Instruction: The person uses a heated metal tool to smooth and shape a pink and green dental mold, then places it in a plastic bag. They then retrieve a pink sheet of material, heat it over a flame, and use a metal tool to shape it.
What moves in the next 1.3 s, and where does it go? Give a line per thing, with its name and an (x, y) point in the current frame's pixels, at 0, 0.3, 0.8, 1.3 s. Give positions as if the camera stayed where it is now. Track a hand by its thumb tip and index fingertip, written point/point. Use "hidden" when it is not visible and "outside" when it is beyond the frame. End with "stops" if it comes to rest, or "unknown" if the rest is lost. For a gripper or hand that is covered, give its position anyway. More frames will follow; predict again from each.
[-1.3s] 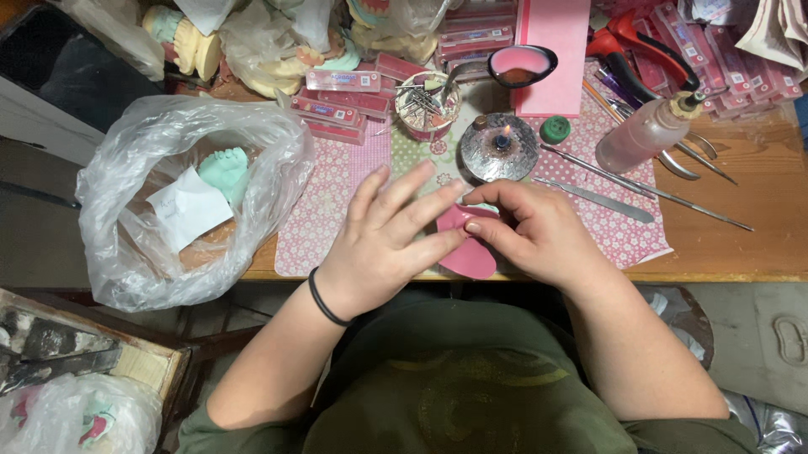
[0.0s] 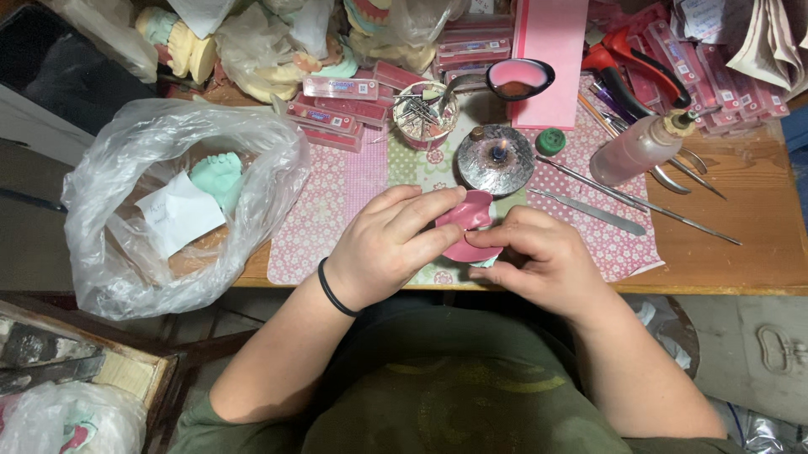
green dental mold: (484, 253) (482, 249) (479, 248) (482, 234)
left hand: (457, 236)/(461, 227) (458, 235)/(462, 226) (457, 236)/(456, 228) (463, 259)/(454, 220)
right hand: (467, 270)/(468, 239) (466, 267)/(468, 236) (465, 263)/(464, 236) (475, 250)/(476, 226)

